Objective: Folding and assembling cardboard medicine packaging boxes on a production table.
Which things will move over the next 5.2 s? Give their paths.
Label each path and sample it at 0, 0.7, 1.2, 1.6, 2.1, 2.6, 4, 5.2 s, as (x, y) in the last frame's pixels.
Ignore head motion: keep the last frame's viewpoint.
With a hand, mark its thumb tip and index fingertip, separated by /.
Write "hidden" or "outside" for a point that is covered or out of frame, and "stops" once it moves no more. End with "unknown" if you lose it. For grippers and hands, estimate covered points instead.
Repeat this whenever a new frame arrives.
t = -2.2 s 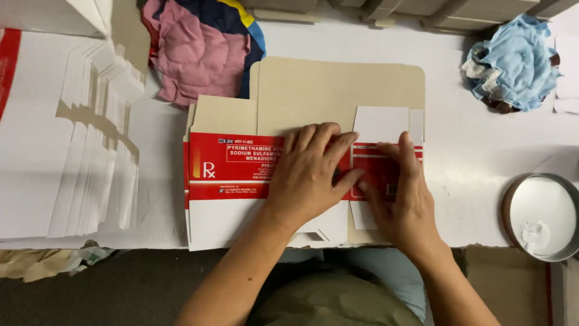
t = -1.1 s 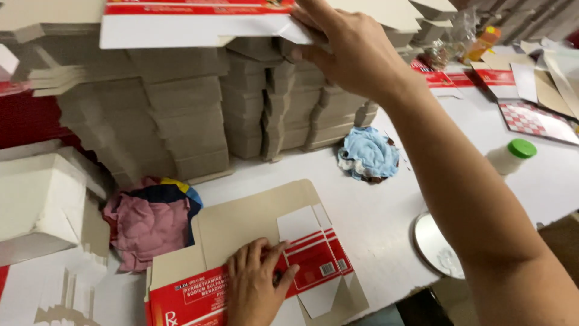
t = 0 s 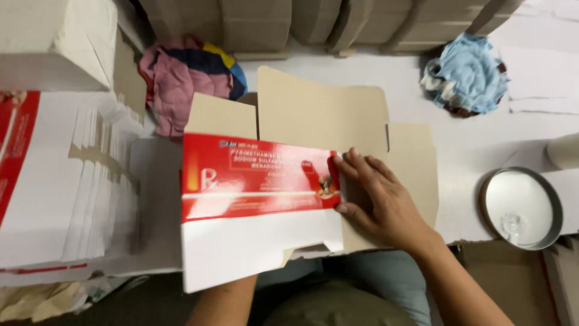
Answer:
red and white medicine carton: (306, 172) (313, 174) (316, 175) (306, 181) (297, 175) (295, 178) (302, 178) (284, 175)
left hand: (200, 184)/(192, 160) (273, 191)/(255, 149) (294, 187)/(284, 145) (324, 164)/(313, 156) (323, 165)/(315, 156) (323, 164)/(316, 154) (320, 162)/(314, 155) (338, 184)/(323, 151)
right hand: (336, 209)/(352, 150) (332, 227)/(349, 150) (330, 229)/(352, 151) (343, 207)/(359, 148) (333, 199)/(333, 159) (339, 234)/(338, 194) (405, 212)/(436, 172) (321, 224)/(348, 149)

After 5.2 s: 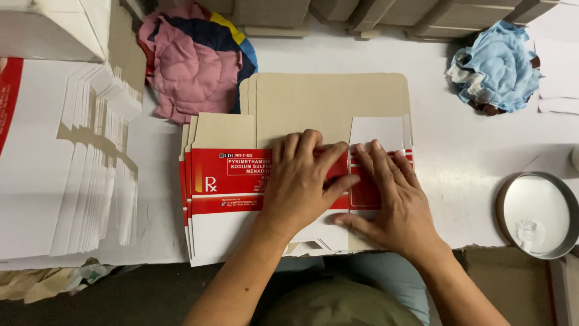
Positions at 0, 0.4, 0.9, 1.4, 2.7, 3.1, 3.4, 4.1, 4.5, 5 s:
red and white medicine carton: (303, 168) (302, 177) (296, 179) (296, 179) hidden hidden hidden hidden hidden hidden
red and white medicine carton: hidden hidden hidden hidden (323, 170) (307, 188) (315, 182) (317, 178) (319, 178) (321, 174)
left hand: (357, 181)/(343, 144) (360, 211)/(355, 155) (364, 213)/(353, 157) (349, 203)/(334, 153) (278, 189)/(265, 151) (318, 178)/(318, 148) (337, 162)/(332, 149) (339, 164)/(327, 159) (343, 160)/(331, 154) (340, 158)/(329, 154)

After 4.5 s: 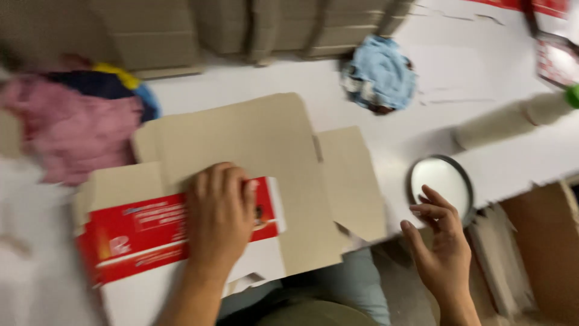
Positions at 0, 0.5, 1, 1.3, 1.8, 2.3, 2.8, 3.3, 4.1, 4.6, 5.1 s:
red and white medicine carton: (235, 204) (242, 198) (241, 200) (243, 198) (241, 199) (240, 199) (220, 206) (221, 206) (221, 204) (223, 209) (223, 209)
left hand: (254, 183)/(243, 178) (252, 181)/(242, 179) (252, 182)/(241, 179) (252, 180)/(242, 178) (251, 180)/(241, 179) (249, 181)/(239, 179) (249, 183)/(239, 179) (248, 184)/(241, 182) (266, 198)/(248, 178) (284, 224)/(267, 182) (283, 226)/(266, 180)
right hand: (400, 226)/(408, 212) (290, 203)/(267, 180) (294, 224)/(271, 204) (304, 244)/(277, 226) (291, 232)/(272, 204) (288, 224)/(285, 199) (334, 223)/(353, 171) (276, 215)/(279, 169) (256, 259)/(277, 170) outside unknown

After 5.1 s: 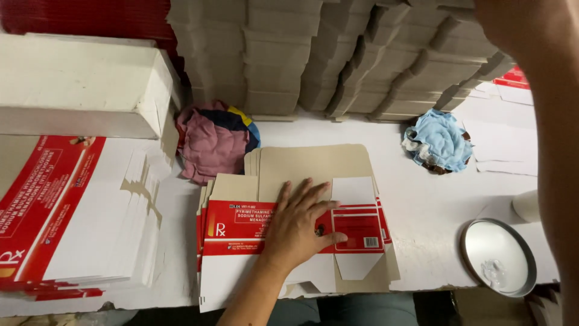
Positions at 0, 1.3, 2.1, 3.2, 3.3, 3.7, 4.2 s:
left hand: (348, 241)/(336, 203) (289, 221)/(281, 197) (330, 213)/(319, 202) (333, 208)/(321, 198) stops

